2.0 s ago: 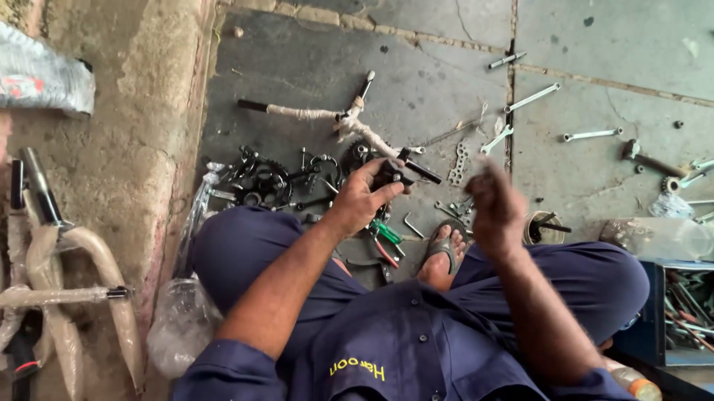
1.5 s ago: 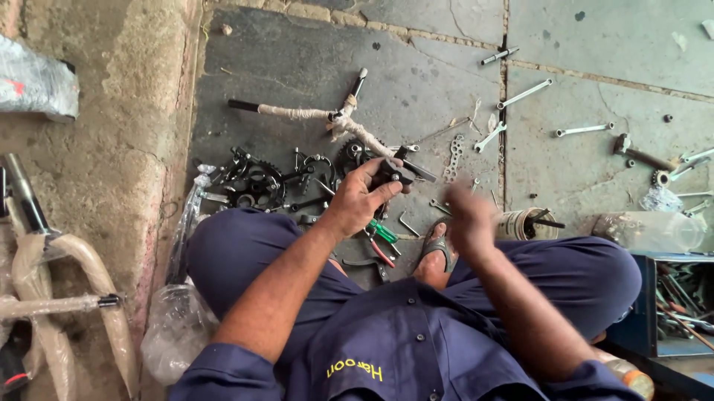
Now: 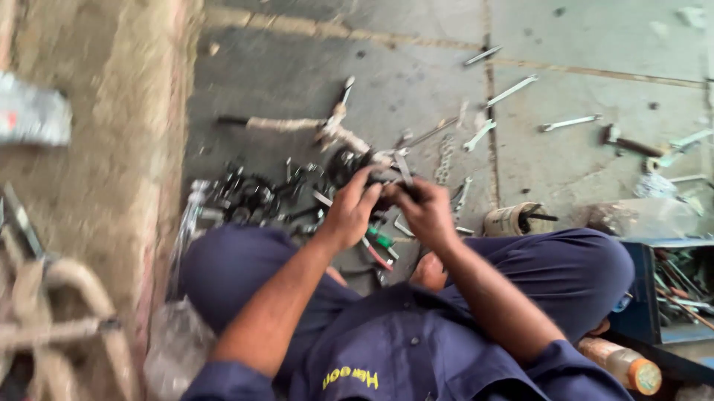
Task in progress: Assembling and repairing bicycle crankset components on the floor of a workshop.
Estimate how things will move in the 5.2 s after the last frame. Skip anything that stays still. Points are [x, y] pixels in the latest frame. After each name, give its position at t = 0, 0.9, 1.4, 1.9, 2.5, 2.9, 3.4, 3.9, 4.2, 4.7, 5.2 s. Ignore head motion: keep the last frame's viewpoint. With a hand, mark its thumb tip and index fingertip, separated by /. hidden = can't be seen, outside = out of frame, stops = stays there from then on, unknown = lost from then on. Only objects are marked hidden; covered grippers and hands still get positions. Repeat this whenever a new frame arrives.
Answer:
black brake caliper with pads: [385, 185] [376, 201] [362, 200] [365, 200] [367, 186] [378, 171] [365, 167] [368, 173] stops
silver bent socket wrench: [404, 170] [396, 189] [394, 190] [406, 181] [409, 184] [400, 175] [411, 172] [432, 179] [417, 202] [398, 217] [385, 215]
left hand: [374, 188]/[381, 170] [361, 208]/[367, 184] [350, 208]/[353, 183] [350, 206]/[353, 184] [351, 187]/[356, 175] [368, 168]/[379, 158] [365, 161]/[375, 150] [377, 172]/[378, 160] [375, 170]/[378, 162] [378, 170]/[377, 161] [381, 172]/[378, 163]
right hand: [391, 191]/[386, 190] [399, 212]/[399, 211] [394, 211]/[394, 212] [398, 207]/[402, 208] [392, 213]/[392, 205] [389, 193]/[377, 191] [409, 182]/[403, 184] [382, 193]/[396, 195] [384, 195]/[392, 205] [387, 197]/[382, 207] [382, 195]/[377, 199]

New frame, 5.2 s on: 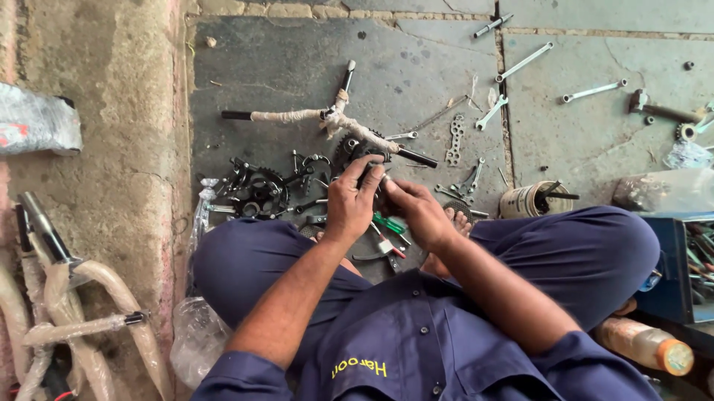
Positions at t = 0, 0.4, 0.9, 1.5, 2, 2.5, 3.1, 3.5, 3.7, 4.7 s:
black brake caliper with pads: [371, 173] [380, 184] [384, 180] [386, 177] [385, 178] [386, 181] [389, 180] [395, 192] [397, 196] [400, 197]
silver bent socket wrench: [390, 212] [431, 180] [433, 176] [459, 176] [457, 183] [440, 185] [437, 183] [462, 186] [463, 189] [472, 192]
left hand: [384, 168]/[382, 158] [379, 177]/[381, 167] [386, 178]/[385, 171] [388, 178]/[387, 169] [391, 180]/[391, 171] [388, 179]/[387, 171] [391, 180]/[390, 172] [403, 193]/[399, 179] [406, 196]/[403, 184] [410, 192]/[407, 184]
right hand: [386, 190]/[382, 195] [395, 211]/[399, 198] [400, 202]/[415, 203] [396, 199]/[410, 200] [396, 201]/[417, 207] [398, 202]/[413, 205] [400, 206]/[414, 208] [417, 215]/[426, 215] [416, 215]/[426, 214] [409, 210]/[422, 215]

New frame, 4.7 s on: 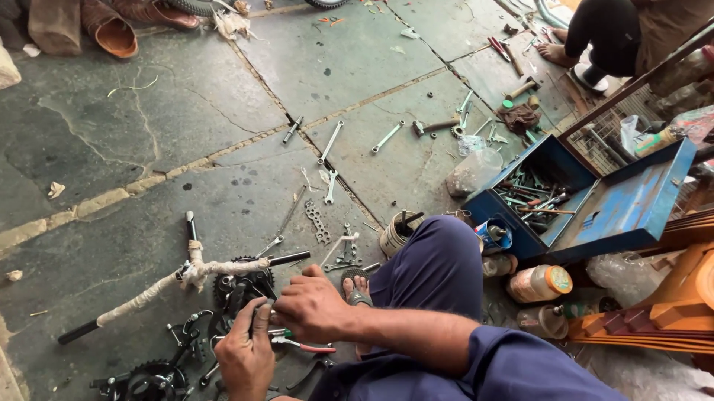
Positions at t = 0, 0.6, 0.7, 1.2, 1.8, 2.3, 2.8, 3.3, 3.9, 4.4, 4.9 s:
black brake caliper with pads: [262, 315] [256, 309] [259, 310] [257, 311] [247, 320] [250, 311] [261, 310] [267, 312] [280, 336] [287, 331] [275, 341]
silver bent socket wrench: [318, 271] [304, 267] [298, 277] [311, 290] [309, 307] [295, 328] [313, 302] [314, 305] [339, 292] [340, 289] [323, 293]
left hand: [268, 306]/[263, 299] [262, 302]/[257, 295] [265, 303]/[260, 295] [260, 303]/[259, 295] [220, 302]/[248, 294] [240, 299]/[265, 295] [264, 300]/[271, 307] [273, 314]/[272, 299] [284, 345]/[284, 327] [298, 334]/[286, 315] [292, 342]/[286, 326]
right hand: [276, 322]/[291, 317] [281, 316]/[288, 308] [278, 317]/[288, 311] [267, 315]/[274, 316] [284, 310]/[282, 313] [272, 338]/[271, 325] [284, 296]/[285, 305] [277, 314]/[292, 307] [298, 335]/[315, 323] [305, 333]/[298, 317] [292, 349]/[279, 333]

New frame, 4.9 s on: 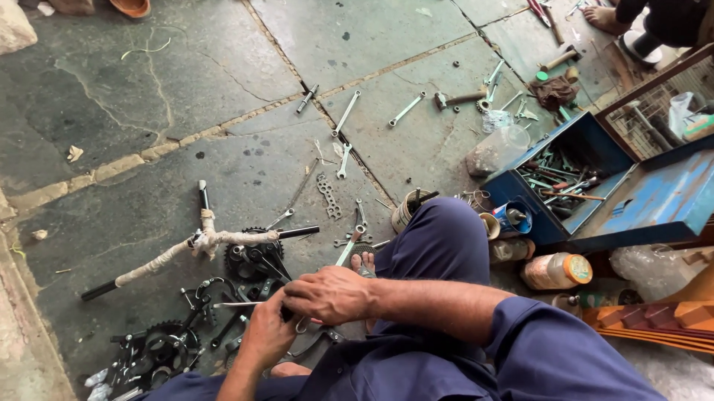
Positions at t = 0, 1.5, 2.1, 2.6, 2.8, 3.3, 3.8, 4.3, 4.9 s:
black brake caliper with pads: [290, 309] [257, 293] [252, 288] [252, 285] [254, 287] [240, 273] [244, 264] stops
silver bent socket wrench: [338, 265] [307, 261] [308, 261] [308, 262] [307, 263] [317, 253] [330, 258] [299, 211] [303, 233]
left hand: [307, 310]/[301, 295] [240, 285]/[249, 268] [240, 286]/[254, 273] [241, 282]/[255, 268] [248, 284]/[256, 267] [243, 270]/[239, 254] [227, 259]/[236, 241] [244, 249]/[247, 237] [251, 248]/[251, 241]
right hand: [306, 317]/[293, 301] [274, 279]/[266, 263] [268, 292]/[254, 278] [270, 294]/[251, 271] [270, 295]/[251, 278] [298, 220]/[296, 209] [292, 238]/[295, 248] [263, 263]/[268, 247] [274, 255]/[289, 259]

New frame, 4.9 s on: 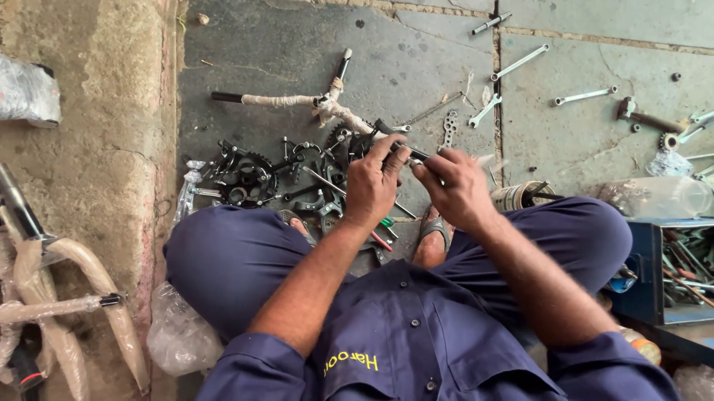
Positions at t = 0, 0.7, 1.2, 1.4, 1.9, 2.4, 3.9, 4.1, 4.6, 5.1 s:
black brake caliper with pads: [390, 153] [396, 154] [399, 156] [400, 159] [400, 159] [401, 161] [405, 165] [409, 170] [400, 166] [400, 158]
silver bent socket wrench: [457, 165] [488, 135] [488, 143] [445, 183] [473, 165] [483, 160] [449, 191] [491, 163] [477, 170] [449, 173]
left hand: [409, 148]/[407, 141] [415, 157]/[407, 147] [417, 158]/[409, 148] [415, 160]/[412, 153] [418, 161]/[412, 152] [419, 160]/[413, 152] [418, 164]/[416, 155] [424, 169]/[419, 160] [414, 163]/[412, 160] [395, 148]/[397, 155]
right hand: [419, 168]/[425, 179] [418, 174]/[419, 169] [415, 176]/[428, 175] [413, 181]/[421, 181] [413, 182]/[425, 180] [417, 182]/[430, 177] [420, 180]/[420, 182] [421, 183]/[433, 183] [419, 184]/[426, 181] [427, 156]/[423, 146]

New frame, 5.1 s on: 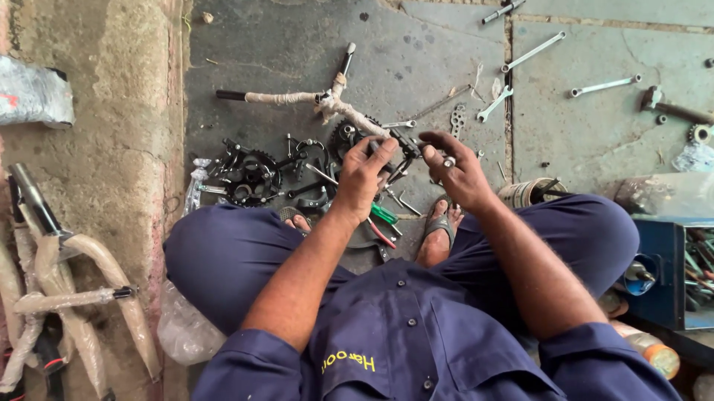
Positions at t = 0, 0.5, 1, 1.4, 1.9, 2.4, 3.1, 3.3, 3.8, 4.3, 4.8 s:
black brake caliper with pads: [398, 153] [276, 105] [371, 182] [370, 180] [148, 196] [191, 233] hidden hidden hidden hidden hidden
silver bent socket wrench: [450, 167] [442, 162] [423, 188] [426, 185] [437, 196] [449, 200] [440, 198] [443, 200] [450, 203] [444, 202] [414, 206]
black and silver brake caliper: [231, 160] [231, 160] [231, 160] [231, 160] [231, 160] [228, 150] [253, 119] [319, 143] [412, 171] [419, 179] [145, 204]
left hand: [391, 143]/[394, 149] [302, 122]/[281, 103] [365, 198]/[364, 184] [372, 199]/[363, 180] [187, 192]/[157, 192] [257, 171]/[236, 150] [240, 104]/[245, 102] [293, 111]/[297, 118] [358, 124]/[355, 130] [385, 144]/[380, 159] [186, 179]/[171, 186]
right hand: [426, 150]/[423, 139] [415, 149]/[418, 143] [400, 194]/[382, 169] [399, 192]/[384, 158] [390, 200]/[398, 181] [403, 206]/[409, 189] [396, 203]/[398, 185] [400, 201]/[401, 179] [411, 190]/[405, 175] [407, 189]/[394, 187] [380, 214]/[381, 195]

